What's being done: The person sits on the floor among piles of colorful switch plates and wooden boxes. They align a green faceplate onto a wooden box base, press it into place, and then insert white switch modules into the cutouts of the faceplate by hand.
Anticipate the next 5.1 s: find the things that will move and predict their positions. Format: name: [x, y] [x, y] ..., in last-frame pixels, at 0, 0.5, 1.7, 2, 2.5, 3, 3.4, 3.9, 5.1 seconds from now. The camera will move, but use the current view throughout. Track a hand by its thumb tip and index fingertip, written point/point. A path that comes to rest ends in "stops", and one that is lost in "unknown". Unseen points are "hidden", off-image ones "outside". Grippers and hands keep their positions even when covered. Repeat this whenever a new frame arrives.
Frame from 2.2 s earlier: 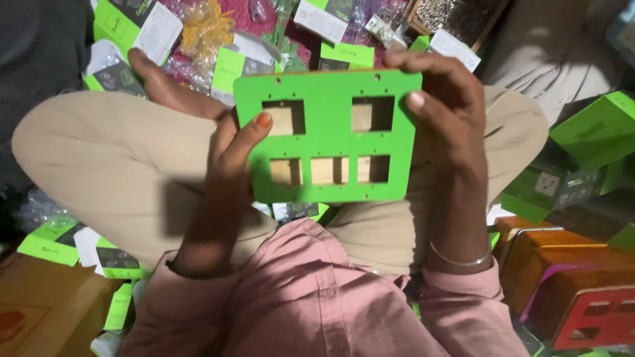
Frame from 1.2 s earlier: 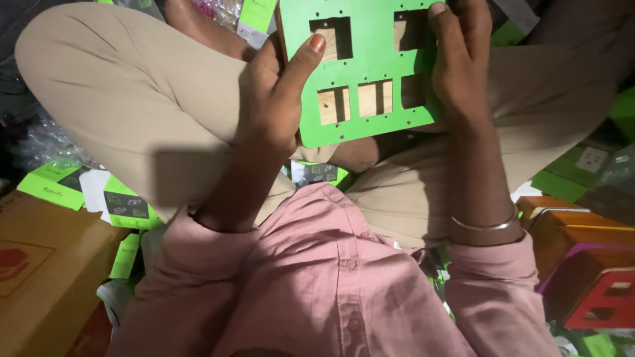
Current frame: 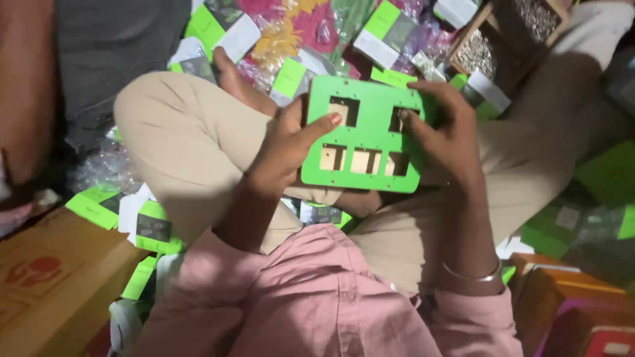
green faceplate with five cutouts: [364, 134] [358, 143] [348, 161] [348, 166] [360, 140] [359, 61] [361, 71] stops
wooden box base with orange sides: [359, 142] [355, 151] [345, 162] [345, 165] stops
left hand: [337, 118]/[337, 100] [330, 124]/[331, 106] [319, 142]/[305, 101] [318, 141]/[310, 117] [347, 103]/[341, 100] [318, 1]/[319, 18] [320, 16]/[324, 28] [321, 19]/[326, 30] [325, 19]/[330, 35]
right hand: [408, 118]/[413, 87] [398, 119]/[403, 94] [385, 137]/[385, 115] [386, 142]/[387, 121] [410, 121]/[420, 93] outside outside [512, 2]/outside [510, 16]/[512, 8]

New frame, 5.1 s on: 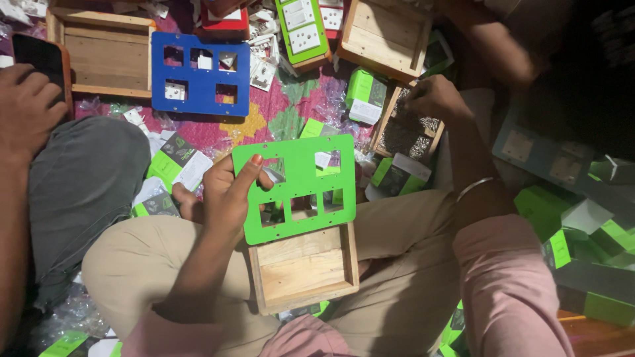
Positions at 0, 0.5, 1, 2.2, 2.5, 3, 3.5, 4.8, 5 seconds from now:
green faceplate with five cutouts: [297, 187] [297, 184] [298, 183] [290, 181] [283, 178] [207, 151] [210, 155] [311, 197] [317, 198]
white module with red indicator: [358, 161] [358, 161] [358, 161] [358, 161] [358, 161] [355, 158] [353, 156] [280, 203] [263, 209]
left hand: [257, 158]/[265, 165] [253, 159]/[262, 160] [256, 160]/[263, 164] [237, 161]/[251, 158] [226, 158]/[242, 162] [137, 152]/[156, 155] [136, 148]/[157, 151] [256, 173]/[273, 181] [256, 182]/[275, 185]
right hand: [410, 107]/[409, 101] [417, 99]/[413, 91] [394, 148]/[403, 134] [411, 115]/[418, 112] [416, 103]/[420, 98] [368, 134]/[368, 132] [354, 151]/[353, 143] [325, 196]/[329, 185] [304, 205]/[309, 194]

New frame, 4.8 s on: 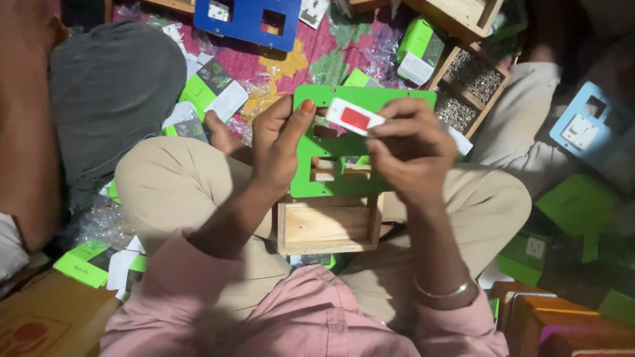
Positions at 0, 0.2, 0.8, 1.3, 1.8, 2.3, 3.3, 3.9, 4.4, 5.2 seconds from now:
green faceplate with five cutouts: [357, 141] [361, 144] [363, 148] [324, 114] [277, 89] [267, 88] [256, 82] [273, 90] [306, 106] [359, 201]
white module with red indicator: [354, 118] [338, 121] [337, 122] [450, 90] [396, 145] [390, 129] stops
small green and black carton: [454, 142] [454, 142] [454, 142] [454, 142] [454, 142] [424, 158] [334, 140] stops
left hand: [305, 104]/[319, 118] [303, 114]/[318, 124] [329, 125]/[334, 121] [267, 84]/[281, 86] [211, 71]/[231, 62] [195, 67]/[220, 59] [180, 68]/[204, 52] [202, 69]/[226, 63] [254, 78]/[262, 73] [341, 174]/[353, 174]
right hand: [371, 142]/[380, 130] [348, 148]/[357, 136] [333, 148]/[349, 138] [451, 111]/[453, 105] [409, 134]/[413, 130] [419, 158]/[432, 148] [442, 127]/[446, 122] [402, 140]/[406, 131] [409, 126]/[414, 121] [387, 82]/[392, 72]

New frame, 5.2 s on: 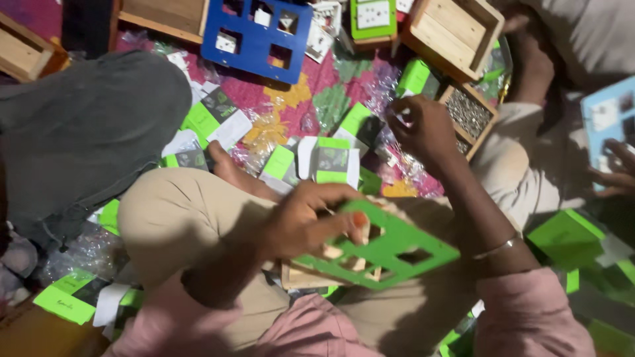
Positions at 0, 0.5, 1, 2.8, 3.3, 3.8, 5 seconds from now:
green faceplate with five cutouts: [375, 245] [357, 234] [357, 228] [336, 212] [339, 207] [343, 209] [331, 196]
bunch of white socket and switch modules: [322, 35] [322, 35] [322, 35] [322, 35] [314, 29] [305, 23] [321, 11]
left hand: [358, 219]/[368, 216] [323, 224]/[340, 221] [320, 223]/[339, 221] [293, 204]/[312, 202] [294, 201]/[311, 202] [300, 204]/[317, 204] [276, 181]/[300, 182]
right hand: [388, 119]/[393, 110] [297, 62]/[309, 40] [306, 64]/[311, 14] [288, 48]/outside unknown

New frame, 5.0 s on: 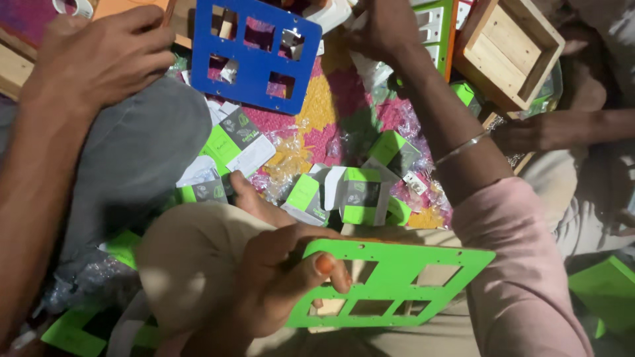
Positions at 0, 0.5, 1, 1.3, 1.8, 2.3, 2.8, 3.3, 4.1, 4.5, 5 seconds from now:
green faceplate with five cutouts: [385, 283] [373, 269] [309, 208] [304, 199] [303, 198] [304, 205] [335, 226] [363, 239] [400, 251] [399, 248] [397, 244]
bunch of white socket and switch modules: [359, 22] [469, 49] outside outside [489, 280] [515, 314] stops
white rocker switch module: hidden hidden hidden hidden hidden hidden hidden [414, 176] [405, 241] [387, 229] [383, 222]
left hand: [322, 262]/[344, 254] [311, 229]/[326, 230] [223, 200]/[240, 213] [223, 191]/[234, 196] [221, 191]/[230, 197] [231, 196]/[236, 200] [277, 207]/[289, 199] [310, 206]/[318, 211] [357, 216]/[368, 208] [376, 220]/[375, 206] [378, 224]/[373, 206]
right hand: [344, 37]/[359, 15] [494, 1]/outside [558, 285]/[542, 258] [524, 237]/[511, 218] [415, 200]/[417, 179] [444, 190]/[446, 182] [429, 192]/[429, 178] [423, 190]/[426, 176] [391, 245]/[425, 223] [374, 234]/[400, 221] [391, 231]/[416, 201]

